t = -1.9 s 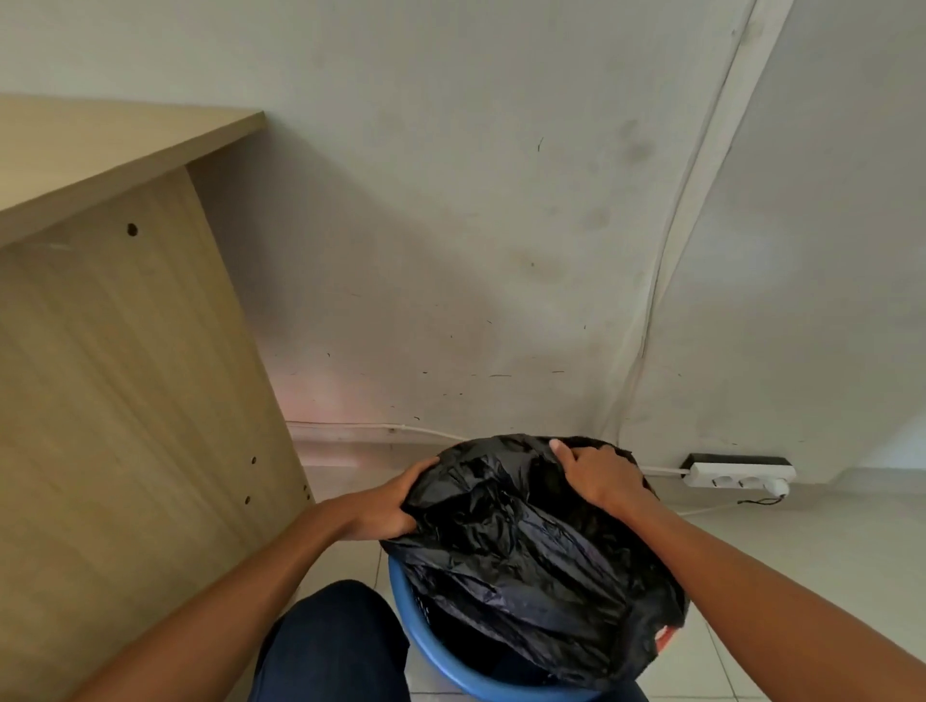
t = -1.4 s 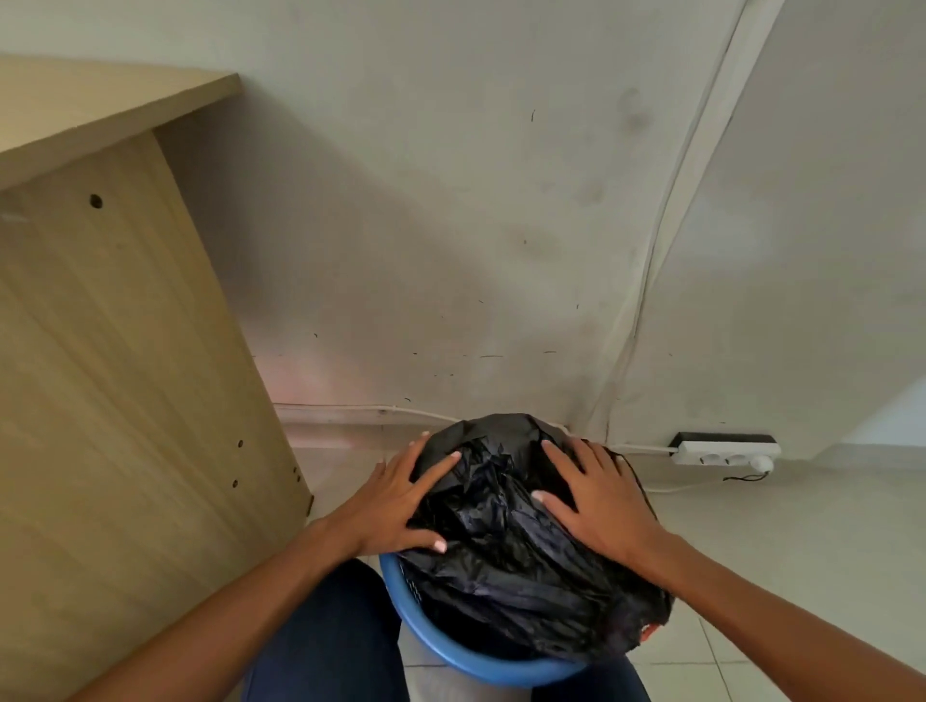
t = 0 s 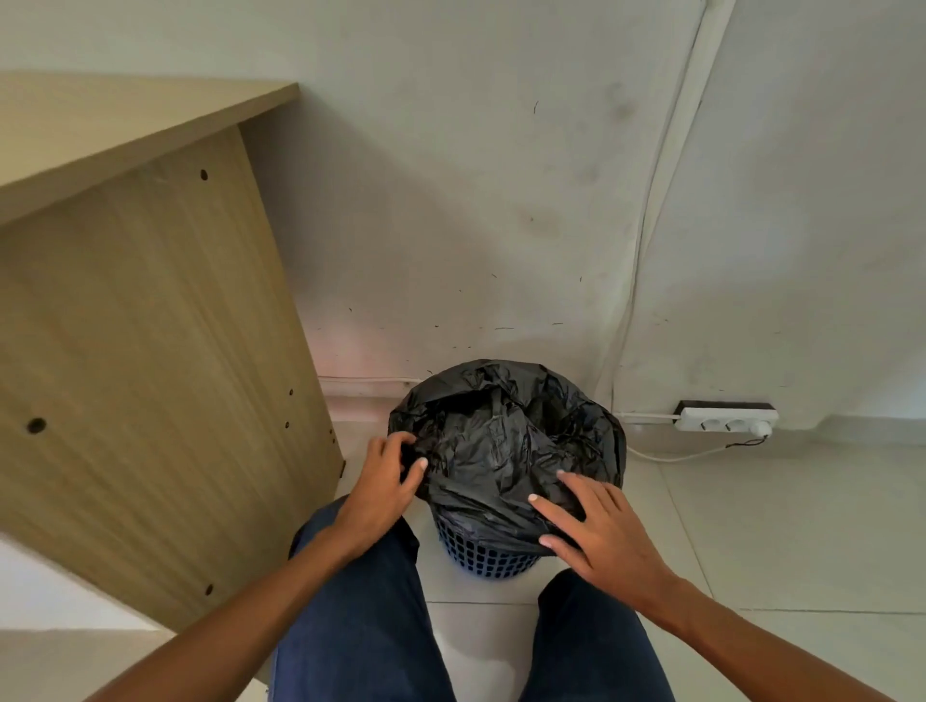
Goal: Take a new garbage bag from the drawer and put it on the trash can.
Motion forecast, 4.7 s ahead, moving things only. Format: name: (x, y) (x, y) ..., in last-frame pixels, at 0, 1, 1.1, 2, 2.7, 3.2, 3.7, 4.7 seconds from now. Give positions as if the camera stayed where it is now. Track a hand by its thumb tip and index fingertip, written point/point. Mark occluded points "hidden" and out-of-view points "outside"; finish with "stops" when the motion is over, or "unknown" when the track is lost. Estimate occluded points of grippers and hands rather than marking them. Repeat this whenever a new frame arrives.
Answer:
black garbage bag: (503, 449) (490, 463) (491, 462) (495, 474) (497, 472) (503, 456) (503, 479) (516, 480)
left hand: (425, 458)/(417, 439) (366, 459)/(375, 465) (363, 460)/(368, 453) (464, 494)/(468, 470) (469, 459)/(476, 457) (481, 510)/(464, 504) (468, 504)/(452, 475) (477, 449)/(489, 417)
right hand: (546, 534)/(541, 493) (555, 561)/(547, 554) (546, 567)/(555, 571) (515, 416)/(499, 405) (481, 390)/(512, 423) (521, 337)/(521, 336) (548, 504)/(549, 489) unknown

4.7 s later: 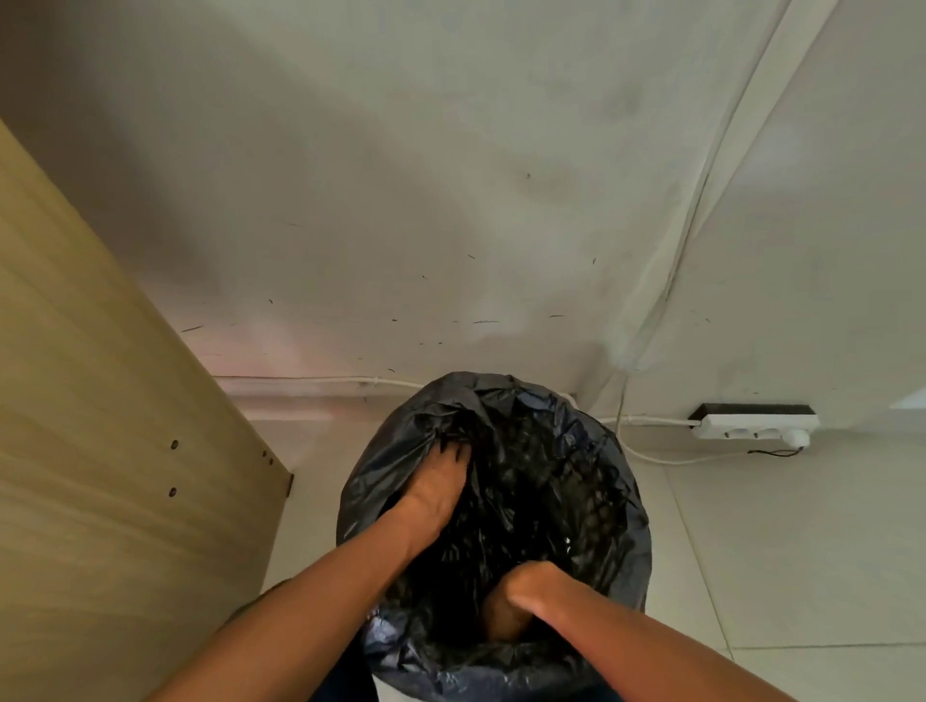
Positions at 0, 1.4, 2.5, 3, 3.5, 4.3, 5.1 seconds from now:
black garbage bag: (499, 528) (489, 538) (472, 474) (473, 480) (472, 484) (480, 474) (477, 461)
left hand: (450, 488)/(466, 440) (463, 499)/(476, 490) (406, 557)/(416, 548) (401, 583)/(429, 566) (396, 595)/(421, 572) (373, 546)/(415, 527) (375, 535)/(392, 521)

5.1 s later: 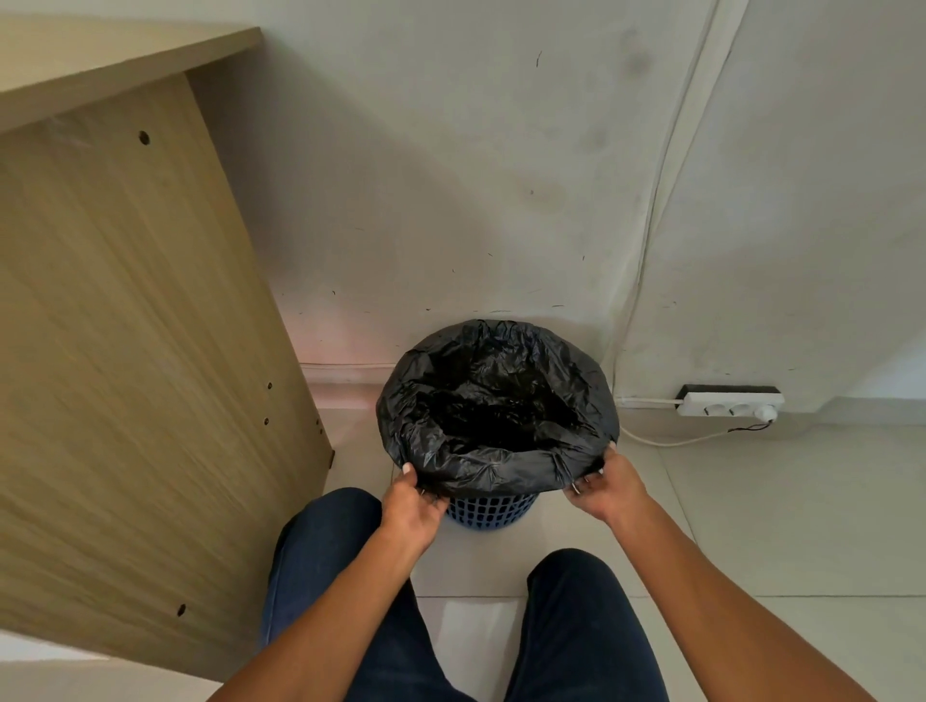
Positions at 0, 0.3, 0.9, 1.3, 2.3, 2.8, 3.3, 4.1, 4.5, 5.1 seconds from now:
left hand: (416, 464)/(428, 460) (426, 472)/(435, 458) (435, 462)/(444, 457) (438, 441)/(444, 439) (414, 443)/(428, 443) (435, 455)/(447, 451) (423, 451)/(430, 446) (455, 453)/(459, 448) (416, 456)/(424, 454) (420, 449)/(431, 453)
right hand: (598, 440)/(573, 442) (536, 496)/(517, 502) (567, 466)/(538, 469) (551, 456)/(555, 457) (521, 463)/(528, 449) (549, 443)/(542, 460) (538, 457)/(535, 447) (525, 457)/(530, 455) (556, 454)/(554, 439) (565, 436)/(564, 426)

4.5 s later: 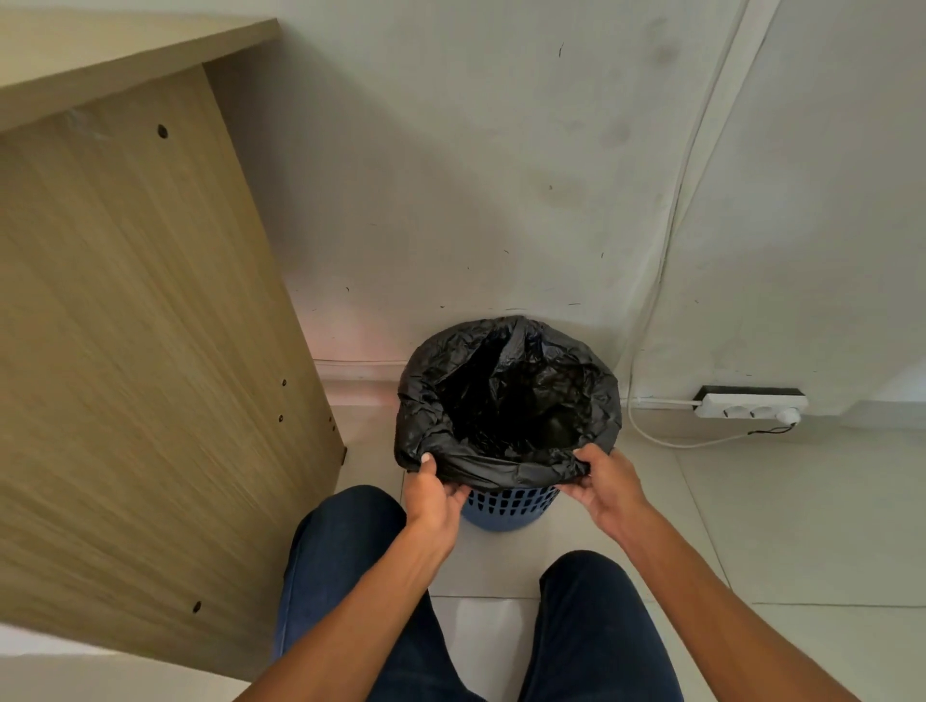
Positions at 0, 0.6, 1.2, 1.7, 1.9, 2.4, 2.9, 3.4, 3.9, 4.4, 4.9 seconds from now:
left hand: (430, 456)/(437, 454) (434, 449)/(445, 453) (464, 443)/(463, 440) (427, 446)/(435, 446) (434, 457)/(450, 457) (419, 441)/(438, 444) (430, 444)/(436, 439) (455, 450)/(452, 450) (422, 444)/(429, 445) (414, 455)/(436, 457) (445, 460)/(454, 457)
right hand: (573, 456)/(571, 441) (583, 438)/(581, 427) (541, 454)/(550, 473) (561, 446)/(560, 435) (570, 435)/(569, 436) (541, 461)/(548, 453) (583, 440)/(580, 437) (528, 460)/(541, 464) (563, 449)/(561, 433) (523, 452)/(538, 475) (544, 469)/(549, 452)

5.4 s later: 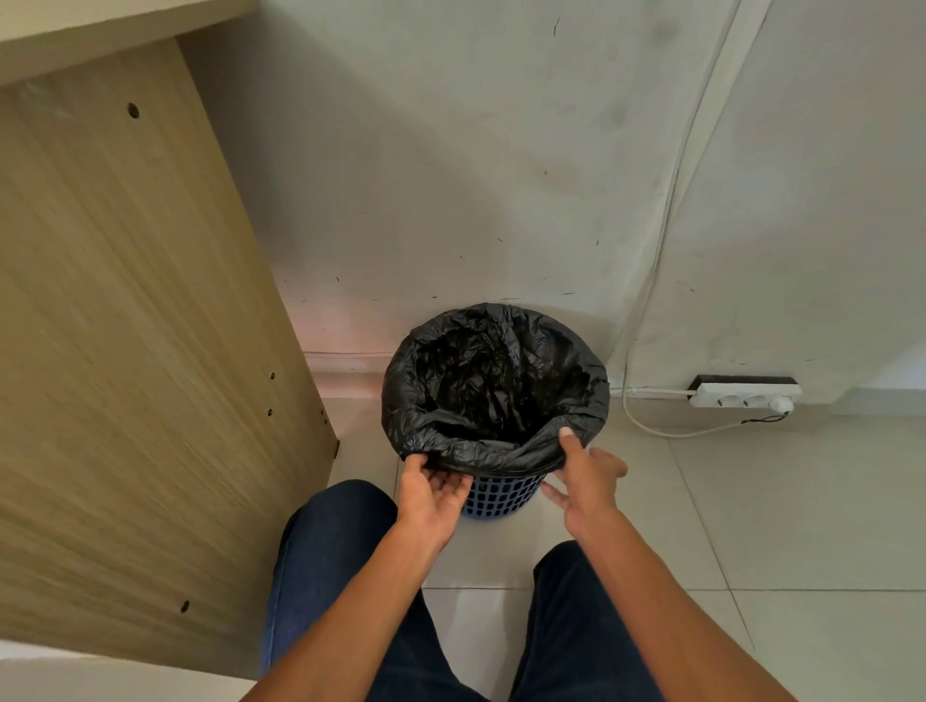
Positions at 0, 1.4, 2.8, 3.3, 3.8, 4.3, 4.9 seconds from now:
left hand: (435, 450)/(450, 448) (475, 449)/(467, 443) (447, 428)/(434, 445) (467, 448)/(453, 442) (443, 449)/(437, 457) (415, 462)/(426, 453) (426, 437)/(417, 439)
right hand: (559, 433)/(576, 449) (523, 453)/(535, 454) (567, 435)/(572, 433) (569, 425)/(569, 441) (541, 450)/(544, 441) (548, 445)/(551, 432) (549, 435)/(554, 444)

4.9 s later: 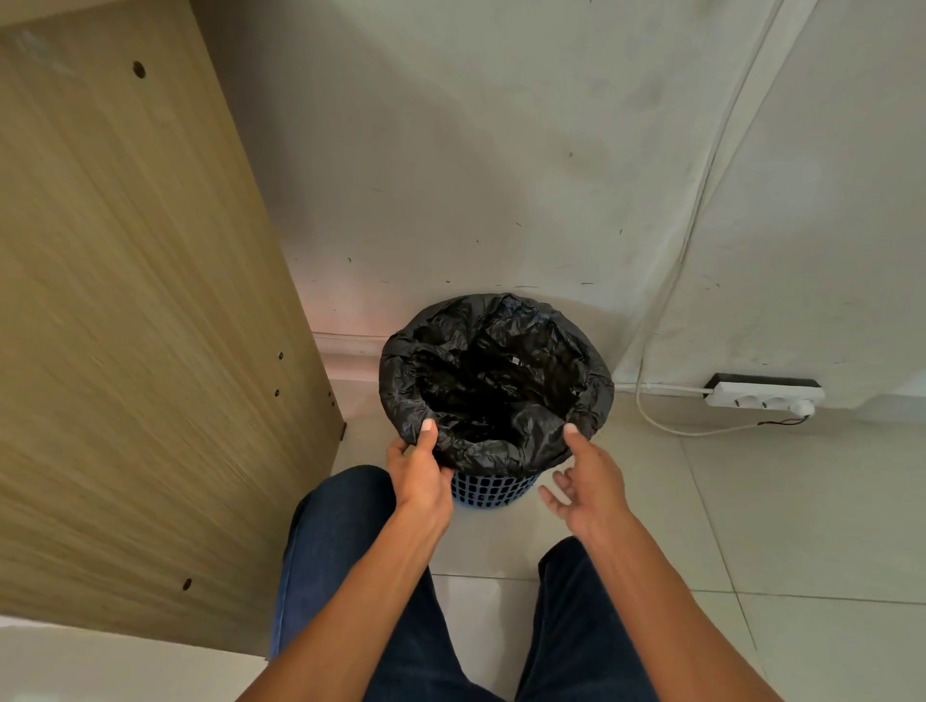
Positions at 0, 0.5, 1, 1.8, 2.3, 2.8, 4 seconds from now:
blue perforated trash can: (491, 488) (495, 483) (498, 495) (510, 491) (503, 485) (498, 493) (489, 487)
left hand: (434, 426)/(425, 427) (424, 435)/(435, 432) (422, 446)/(435, 437) (481, 449)/(460, 447) (431, 429)/(443, 428) (452, 450)/(460, 440) (438, 423)/(435, 425)
right hand: (560, 429)/(565, 439) (550, 442)/(554, 444) (590, 431)/(586, 422) (543, 445)/(539, 442) (581, 430)/(581, 422) (543, 451)/(551, 450) (569, 433)/(569, 436)

